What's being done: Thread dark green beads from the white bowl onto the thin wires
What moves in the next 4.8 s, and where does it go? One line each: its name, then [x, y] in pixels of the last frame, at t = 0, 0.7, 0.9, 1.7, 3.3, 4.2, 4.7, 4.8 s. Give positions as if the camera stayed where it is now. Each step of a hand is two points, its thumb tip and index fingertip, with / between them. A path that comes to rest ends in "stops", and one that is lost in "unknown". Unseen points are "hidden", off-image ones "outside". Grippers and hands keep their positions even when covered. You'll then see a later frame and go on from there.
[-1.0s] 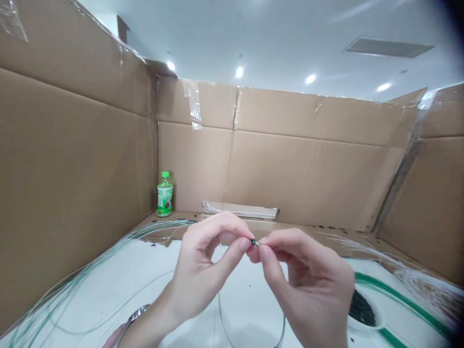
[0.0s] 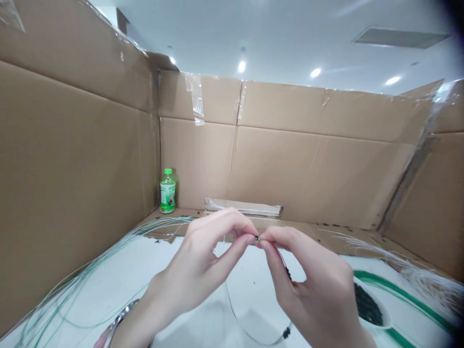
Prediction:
thin green wire with beads: [244, 330] [245, 332] [247, 327] outside outside [241, 341] [247, 342] [247, 342]
dark green bead: hidden hidden hidden hidden hidden [277, 240] [282, 249] [282, 249]
left hand: [248, 235]/[254, 243] [249, 239]/[258, 245] [250, 239]/[261, 244] [257, 245]/[258, 252] [337, 309]/[330, 314] [282, 243]/[281, 241] [287, 252]/[289, 249] [288, 252]/[290, 250]
right hand: [269, 241]/[264, 250] [268, 241]/[264, 251] [263, 244]/[260, 250] [267, 249]/[264, 251] [361, 311]/[361, 325] [297, 249]/[292, 261] [296, 256]/[289, 261] [294, 254]/[289, 260]

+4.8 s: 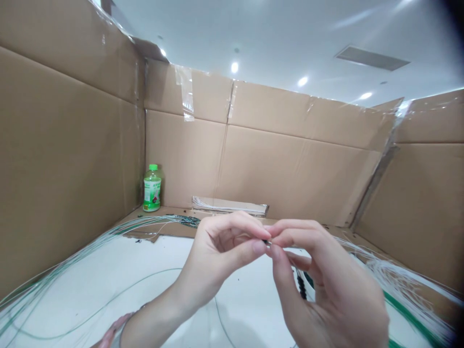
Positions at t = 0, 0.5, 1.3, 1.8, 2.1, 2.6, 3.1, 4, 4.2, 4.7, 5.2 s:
thin green wire with beads: [227, 333] [226, 333] [236, 333] [228, 336] [227, 337] [220, 336] [224, 338] [235, 337] [223, 337] [230, 335] [229, 336]
left hand: [270, 245]/[271, 242] [272, 250]/[273, 248] [265, 245]/[266, 249] [264, 244]/[268, 250] [265, 242]/[268, 246] [266, 243]/[268, 248] [257, 239]/[261, 244] [259, 236]/[260, 239] [260, 236]/[261, 239] stops
right hand: [276, 247]/[271, 251] [276, 250]/[270, 259] [279, 249]/[272, 261] [272, 247]/[272, 260] [270, 241]/[272, 250] [272, 241]/[284, 251] [266, 244]/[265, 250] [271, 244]/[269, 248] [269, 245]/[267, 251] [272, 247]/[272, 250] [275, 245]/[274, 255]

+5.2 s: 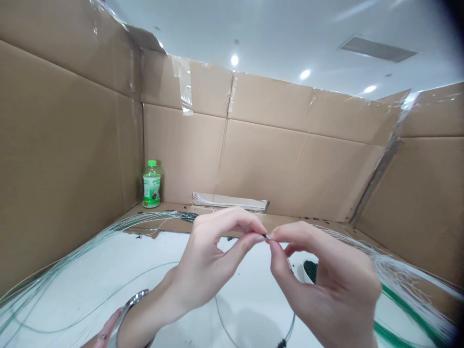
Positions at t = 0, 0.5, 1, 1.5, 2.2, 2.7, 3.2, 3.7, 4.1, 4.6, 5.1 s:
thin green wire with beads: [229, 335] [232, 337] [233, 339] [234, 338] [229, 342] outside outside outside outside outside outside
left hand: [262, 234]/[264, 239] [259, 234]/[261, 242] [258, 233]/[263, 241] [259, 237]/[264, 241] [251, 225]/[252, 235] [297, 286]/[295, 297] [317, 321]/[314, 309] [316, 322]/[314, 316] [319, 329]/[315, 319] [294, 292]/[297, 299] [235, 312]/[232, 312]
right hand: [277, 242]/[276, 252] [278, 240]/[278, 252] [278, 243]/[278, 252] [274, 240]/[271, 247] [267, 244]/[265, 250] [305, 301]/[304, 307] outside outside outside [325, 327]/[325, 325] [243, 307]/[242, 315]

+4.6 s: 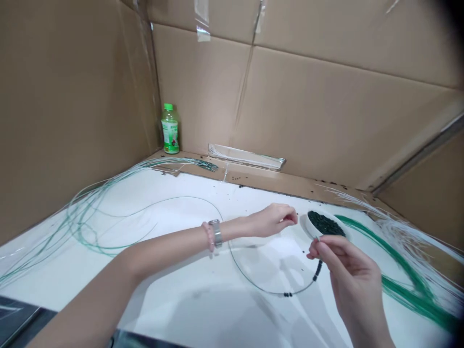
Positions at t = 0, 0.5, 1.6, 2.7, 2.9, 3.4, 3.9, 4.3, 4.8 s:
thin green wire with beads: [248, 278] [220, 273] [212, 281] [210, 284] stops
left hand: [292, 225]/[293, 230] [238, 225]/[236, 227] [236, 230]/[238, 232] [236, 231]/[239, 230] [236, 231]/[239, 231] [237, 231]/[239, 232] [238, 234]/[240, 233] [236, 229]/[239, 234] [234, 233]/[232, 238]
right hand: [314, 244]/[315, 244] [245, 223]/[244, 228] [240, 234]/[241, 240] [239, 236]/[239, 241] [239, 237]/[239, 241] [239, 237]/[238, 241] [239, 238]/[237, 241] [237, 234]/[237, 239] [236, 234]/[236, 240]

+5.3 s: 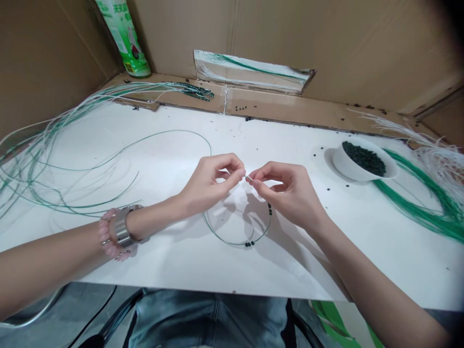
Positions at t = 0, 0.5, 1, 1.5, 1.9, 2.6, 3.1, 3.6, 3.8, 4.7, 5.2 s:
thin green wire with beads: [218, 237] [245, 224] [330, 218] [304, 197] [320, 192] [314, 188] [307, 192] [305, 194] [304, 194] [296, 199] [291, 203]
dark green bead: hidden hidden hidden hidden [389, 113] [386, 126] [377, 132] [377, 134] [379, 133] [366, 133] [368, 132]
left hand: [246, 171]/[242, 180] [298, 144]/[289, 157] unknown
right hand: [253, 184]/[255, 189] [304, 158]/[304, 166] outside/[447, 124] [411, 116]/[400, 132] [403, 143]/[414, 143] [368, 151]/[384, 149] [364, 151]/[373, 149] [360, 150]/[366, 150] [364, 148]/[372, 147] [362, 144]/[379, 142] [367, 137]/[376, 140]

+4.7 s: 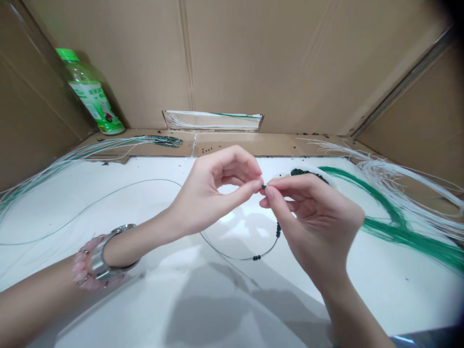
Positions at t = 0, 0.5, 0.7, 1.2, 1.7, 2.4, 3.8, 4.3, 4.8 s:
thin green wire with beads: [220, 252] [217, 256] [216, 253] [215, 253] [216, 254] [216, 253] [212, 254] [274, 294] [266, 281]
left hand: [262, 185]/[260, 181] [264, 188]/[270, 193] [263, 185]/[267, 190] [263, 186]/[264, 191] [260, 187]/[261, 193] [258, 187]/[259, 195] [259, 180]/[255, 188] unknown
right hand: [269, 192]/[271, 194] [270, 187]/[271, 191] [273, 193]/[273, 193] [273, 197]/[271, 200] [271, 195]/[269, 198] [271, 196]/[268, 201] [261, 187]/[262, 191] [412, 217]/[383, 218] [336, 205]/[331, 208]

